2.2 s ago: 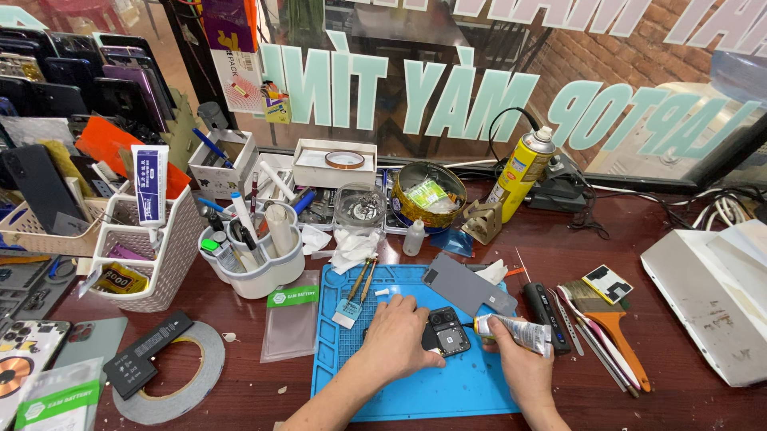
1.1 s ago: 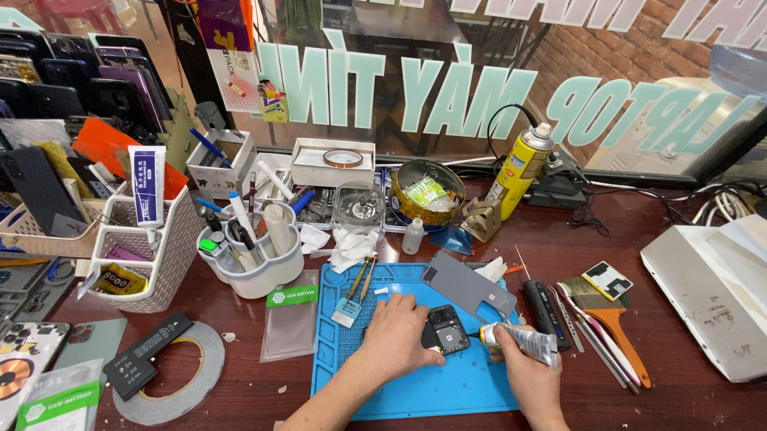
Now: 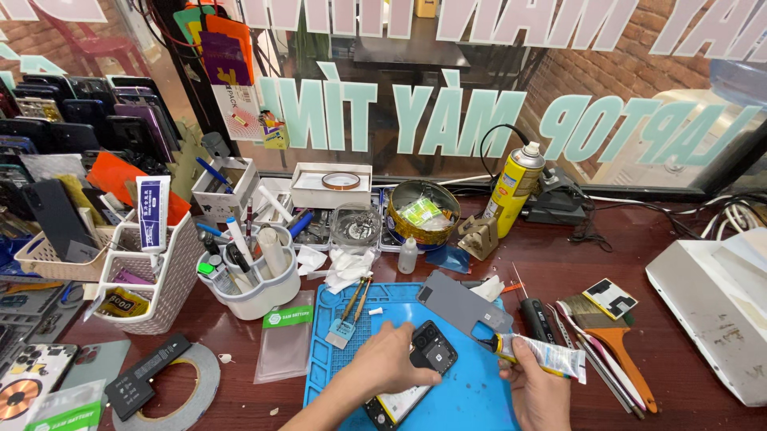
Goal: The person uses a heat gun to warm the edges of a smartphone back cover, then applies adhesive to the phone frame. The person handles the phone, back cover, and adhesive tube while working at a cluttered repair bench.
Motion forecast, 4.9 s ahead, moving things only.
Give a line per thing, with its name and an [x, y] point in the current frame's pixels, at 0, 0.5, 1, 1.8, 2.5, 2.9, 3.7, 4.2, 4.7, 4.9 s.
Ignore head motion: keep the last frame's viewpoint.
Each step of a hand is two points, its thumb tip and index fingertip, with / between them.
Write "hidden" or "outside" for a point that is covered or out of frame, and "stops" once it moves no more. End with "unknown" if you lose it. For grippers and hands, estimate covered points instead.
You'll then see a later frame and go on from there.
black smartphone with back removed: [411, 376] [420, 365] [430, 369] stops
silver adhesive tube with black nozzle: [539, 356] [539, 351] [475, 308] [474, 313] [479, 320] [483, 325] [492, 341] [494, 349] [499, 360] [502, 365]
left hand: [428, 380]/[406, 336] [405, 363]/[400, 345] [397, 384]/[404, 349] [408, 382]/[390, 309] [409, 381]/[393, 314] [408, 380]/[392, 316] [406, 381]/[391, 321] stops
right hand: [520, 342]/[514, 337] [526, 336]/[519, 334] [452, 306]/[448, 302] [451, 308]/[454, 303] [458, 312]/[459, 309] [462, 318]/[464, 312] [469, 334]/[466, 333] [472, 340]/[471, 338] [478, 352]/[476, 349] [480, 356]/[479, 351]

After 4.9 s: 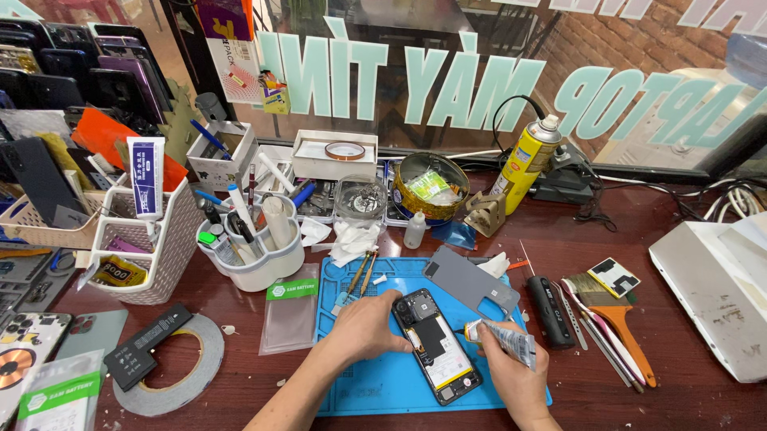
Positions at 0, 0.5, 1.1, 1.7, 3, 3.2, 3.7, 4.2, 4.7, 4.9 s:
black smartphone with back removed: [436, 346] [436, 347] [435, 346] [435, 347] [433, 349] [434, 351] [421, 324] stops
silver adhesive tube with black nozzle: [503, 340] [511, 353] [514, 360] [522, 370] [551, 346] [540, 343] [536, 308] [497, 302] stops
left hand: [408, 353]/[396, 299] [408, 353]/[396, 298] [407, 353]/[396, 299] [407, 353]/[396, 297] [398, 346]/[439, 297] [409, 355]/[463, 332] [409, 350]/[425, 278] [438, 365]/[422, 298] [431, 357]/[425, 295] [428, 353]/[425, 292]
right hand: [482, 331]/[480, 326] [488, 341]/[487, 337] [492, 347]/[492, 343] [499, 357]/[499, 352] [541, 339]/[537, 351] [532, 337]/[528, 349] [513, 302]/[505, 297] [474, 296]/[477, 290] stops

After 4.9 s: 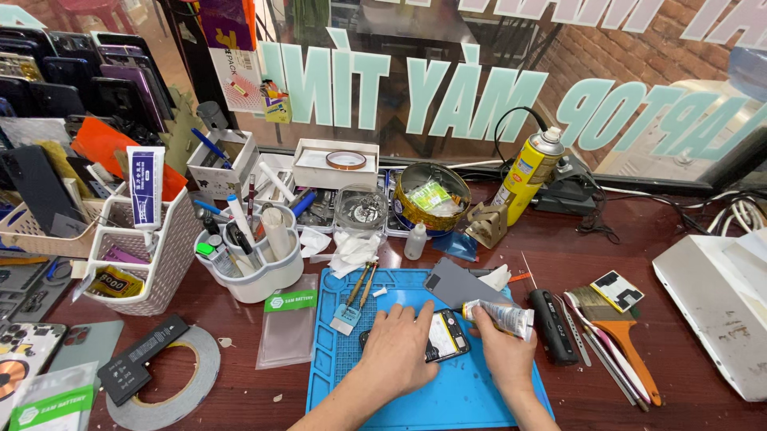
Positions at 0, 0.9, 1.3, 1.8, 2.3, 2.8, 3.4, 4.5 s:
black smartphone with back removed: [427, 339] [428, 340] [429, 339] [427, 338] [428, 338] [417, 345] [406, 344] [432, 363]
silver adhesive tube with black nozzle: [500, 317] [511, 328] [517, 336] [520, 345] [526, 351] [551, 355] [543, 353] [476, 300]
left hand: [428, 367]/[426, 303] [430, 368]/[428, 301] [431, 368]/[427, 301] [429, 367]/[427, 300] [429, 368]/[426, 299] [431, 338]/[414, 293] [424, 338]/[414, 314] [411, 316]/[404, 293]
right hand: [479, 308]/[482, 302] [486, 320]/[489, 317] [491, 328]/[491, 327] [496, 335]/[496, 332] [500, 343]/[499, 343] [527, 346]/[526, 341] [516, 346]/[518, 338] [450, 299]/[453, 293]

